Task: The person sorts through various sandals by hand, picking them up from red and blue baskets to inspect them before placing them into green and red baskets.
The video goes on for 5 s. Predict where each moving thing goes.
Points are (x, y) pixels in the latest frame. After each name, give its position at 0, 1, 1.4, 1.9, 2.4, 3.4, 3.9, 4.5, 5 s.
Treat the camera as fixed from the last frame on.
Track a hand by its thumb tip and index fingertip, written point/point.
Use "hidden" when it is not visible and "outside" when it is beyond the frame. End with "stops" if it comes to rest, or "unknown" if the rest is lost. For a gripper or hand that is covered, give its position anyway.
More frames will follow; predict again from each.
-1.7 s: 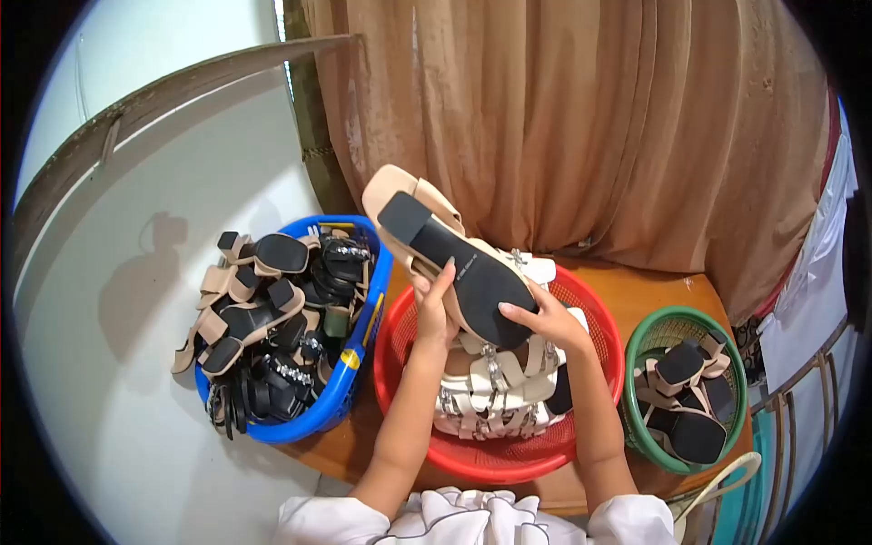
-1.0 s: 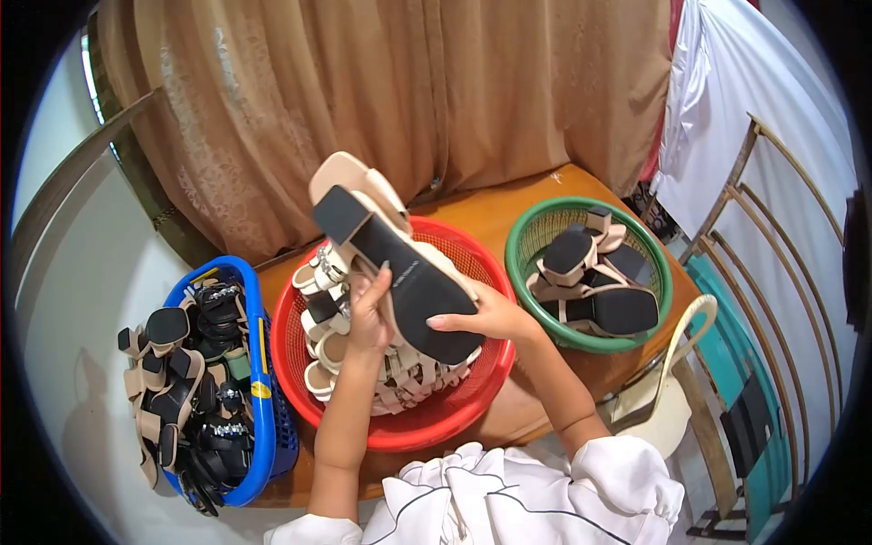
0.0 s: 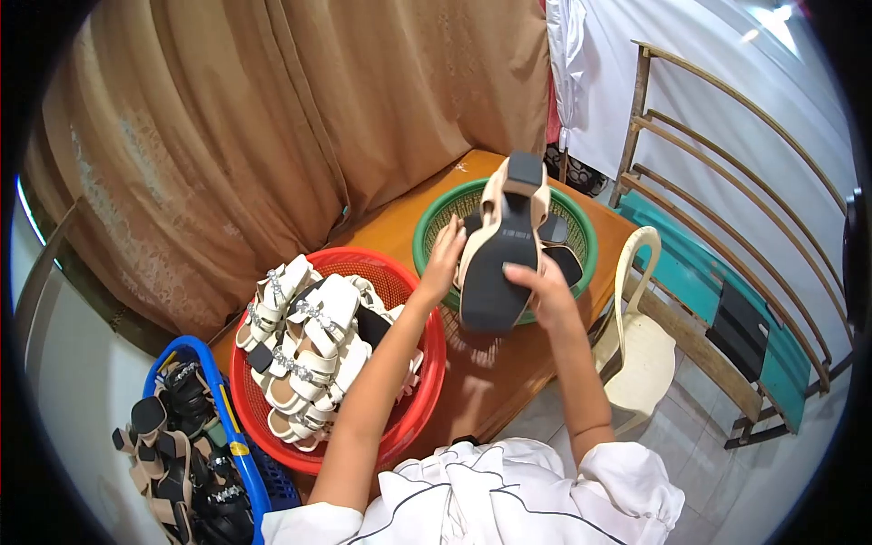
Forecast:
nested pair of beige heeled sandals: (507, 245) (531, 219) (535, 223) (537, 220) (531, 213) (529, 226) stops
left hand: (460, 235)/(455, 215) (480, 263)/(474, 237) (480, 261)/(474, 237) (484, 263)/(475, 236) (477, 255)/(469, 231) (176, 405)/(165, 395) (188, 493)/(176, 487) outside unknown
right hand: (509, 271)/(506, 247) (526, 215)/(526, 210) (538, 220)/(535, 217) (538, 217)/(562, 208) (514, 228)/(538, 195) (204, 389)/(186, 353) (204, 460)/(181, 434) (169, 512)/(157, 496) (170, 528)/(149, 505)

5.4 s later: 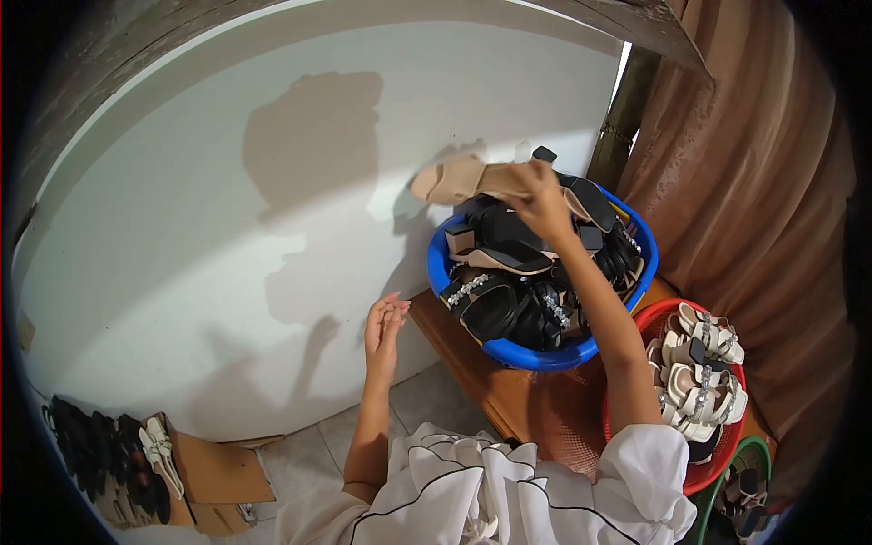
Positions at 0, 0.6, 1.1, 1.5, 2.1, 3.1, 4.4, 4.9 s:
beige heeled sandal with tan insole: (488, 181) (635, 226) (619, 303) (593, 310) (629, 298) (751, 349) (778, 392) (773, 411)
beige heeled sandal with grey insole: (499, 253) (505, 256) (506, 255) (520, 237) (521, 166) (720, 266) (736, 336) (727, 364)
left hand: (396, 312)/(397, 296) (463, 265)/(477, 233) (465, 263)/(500, 238) (482, 251)/(502, 226) (516, 170)/(514, 153) (733, 276)/(735, 246) (749, 325)/(762, 356) (748, 366)/(755, 394)
right hand: (505, 196)/(515, 166) (644, 275)/(620, 272) (613, 342)/(596, 335) (608, 352)/(594, 333) (648, 346)/(638, 314) (754, 372)/(751, 350) (783, 397)/(779, 378) (768, 404)/(772, 380)

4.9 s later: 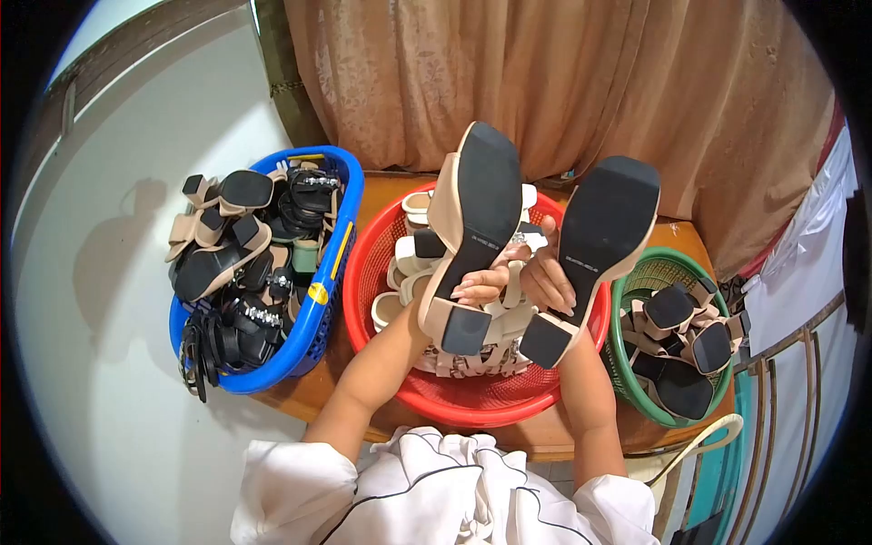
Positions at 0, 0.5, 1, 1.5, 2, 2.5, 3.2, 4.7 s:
beige heeled sandal with tan insole: (594, 252) (590, 250) (592, 247) (600, 259) (566, 215) (578, 220) (585, 233) (622, 227)
beige heeled sandal with grey insole: (474, 234) (450, 235) (444, 230) (468, 243) (454, 202) (451, 191) (483, 209) (432, 200)
left hand: (486, 226)/(530, 253) (481, 227)/(512, 254) (476, 229)/(498, 259) (473, 210)/(499, 248) (424, 186)/(468, 205) (413, 201)/(416, 178) (430, 220)/(437, 189) (386, 193)/(441, 186)
right hand: (579, 246)/(548, 217) (568, 250)/(550, 218) (568, 255)/(539, 250) (582, 253)/(550, 283) (585, 219)/(557, 202) (595, 238)/(570, 210) (583, 262)/(572, 236) (637, 254)/(622, 216)

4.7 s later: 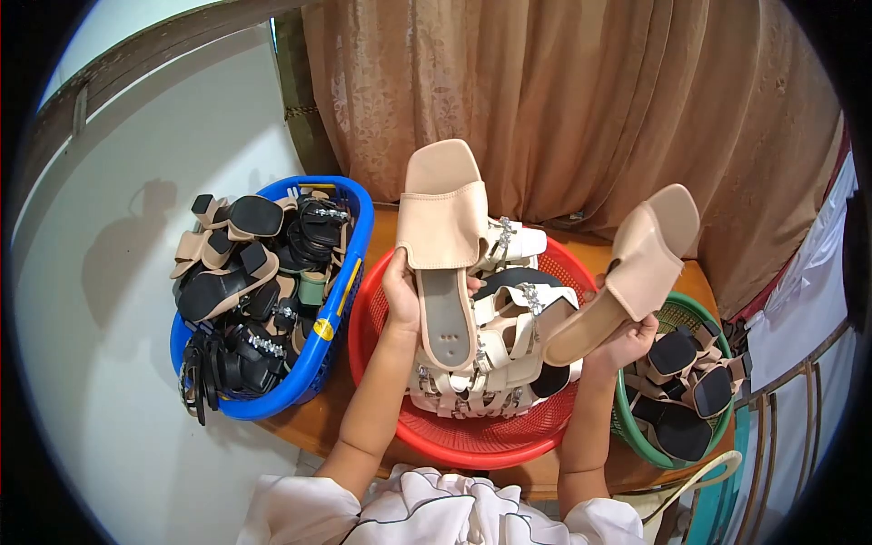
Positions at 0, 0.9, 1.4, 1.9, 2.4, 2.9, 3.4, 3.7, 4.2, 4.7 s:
beige heeled sandal with tan insole: (631, 282) (578, 268) (595, 289) (605, 319) (598, 357) (560, 345) (551, 341) stops
beige heeled sandal with grey insole: (444, 251) (443, 247) (446, 249) (446, 250) (455, 251) (487, 255) (511, 258) (518, 262) stops
left hand: (398, 241)/(454, 237) (402, 244)/(452, 238) (403, 246)/(454, 238) (405, 246)/(453, 239) (420, 249)/(461, 240) (457, 291)/(450, 224) (493, 313)/(459, 227) (507, 339)/(460, 228) (517, 361)/(468, 231) (521, 372)/(475, 235)
right hand: (644, 309)/(631, 271) (575, 328)/(630, 246) (630, 281)/(593, 244) (646, 371)/(600, 289) (638, 368)/(579, 356) (544, 358)/(553, 289) (547, 347)/(563, 294) (533, 337)/(554, 295) (548, 335)/(564, 287) (548, 339)/(563, 288)

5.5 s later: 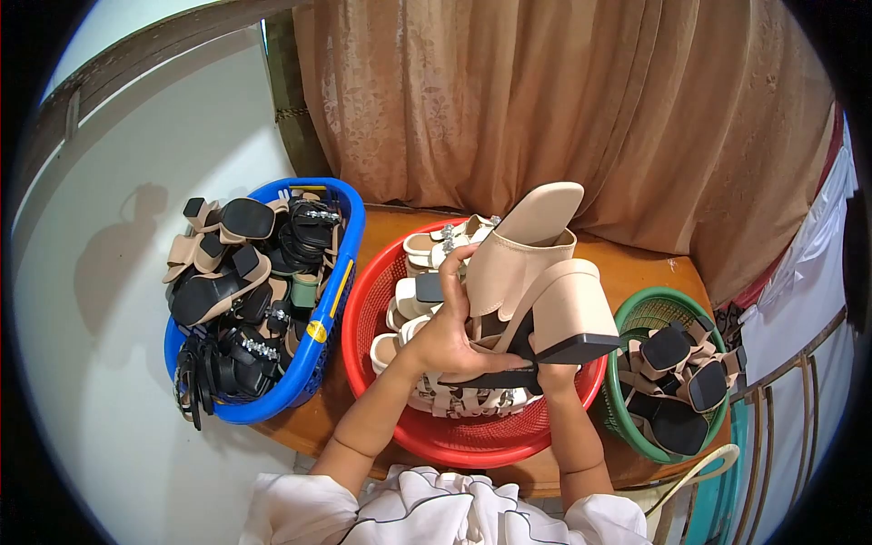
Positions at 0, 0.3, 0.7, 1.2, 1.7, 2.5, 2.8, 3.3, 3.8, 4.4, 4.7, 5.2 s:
beige heeled sandal with tan insole: (540, 334) (540, 332) (541, 331) (540, 333) (473, 289) (440, 266) (446, 257) (449, 253) (450, 252) (428, 257) (428, 255) (460, 269)
beige heeled sandal with grey insole: (518, 263) (519, 266) (519, 266) (518, 268) (427, 220) (379, 244) (385, 241) (389, 244) (419, 228) (403, 226) (407, 219) (445, 215)
left hand: (521, 361)/(476, 242) (523, 359)/(482, 247) (517, 357)/(486, 253) (520, 352)/(487, 259) (473, 290)/(411, 224) (417, 249)/(391, 245) (423, 250)/(399, 240) (424, 251)/(423, 235) (423, 252)/(424, 236) (406, 250)/(422, 241) (401, 249)/(421, 241) (445, 264)/(453, 241)
right hand: (524, 341)/(545, 297) (519, 339)/(548, 301) (520, 337)/(542, 300) (522, 323)/(551, 294) (513, 341)/(517, 274) (454, 352)/(484, 284) (457, 352)/(490, 281) (465, 351)/(493, 280) (466, 343)/(497, 275) (481, 330)/(509, 264) (488, 321)/(506, 266) (497, 330)/(506, 279)

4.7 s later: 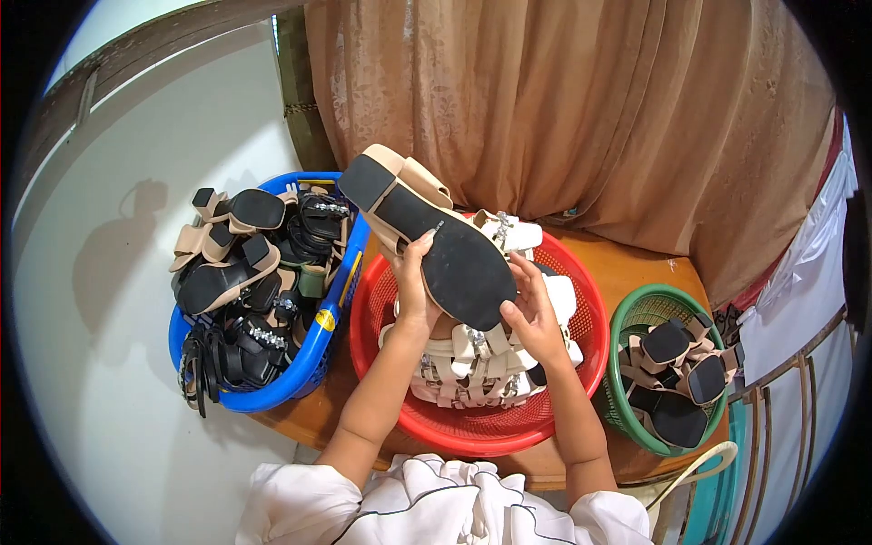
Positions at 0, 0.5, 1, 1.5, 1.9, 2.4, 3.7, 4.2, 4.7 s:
beige heeled sandal with tan insole: (440, 243) (470, 255) (571, 293) (691, 344) (674, 302) (655, 302) (644, 299) stops
beige heeled sandal with grey insole: (420, 208) (458, 205) (571, 256) (696, 323) (691, 314) (662, 317) (644, 318) stops
left hand: (415, 237)/(434, 230) (458, 250)/(465, 229) (573, 296)/(557, 256) (690, 335)/(664, 316) (651, 306)/(648, 302) (632, 309)/(622, 300) (457, 269)/(457, 238) (168, 334)/(179, 309) (122, 367)/(131, 351)
right hand: (497, 306)/(514, 255) (507, 313)/(514, 266) (593, 350)/(592, 314) (700, 373)/(688, 364) (673, 304)/(658, 307) (642, 299)/(642, 317) (549, 281)/(566, 254) (262, 274)/(269, 255) (254, 272)/(243, 235)

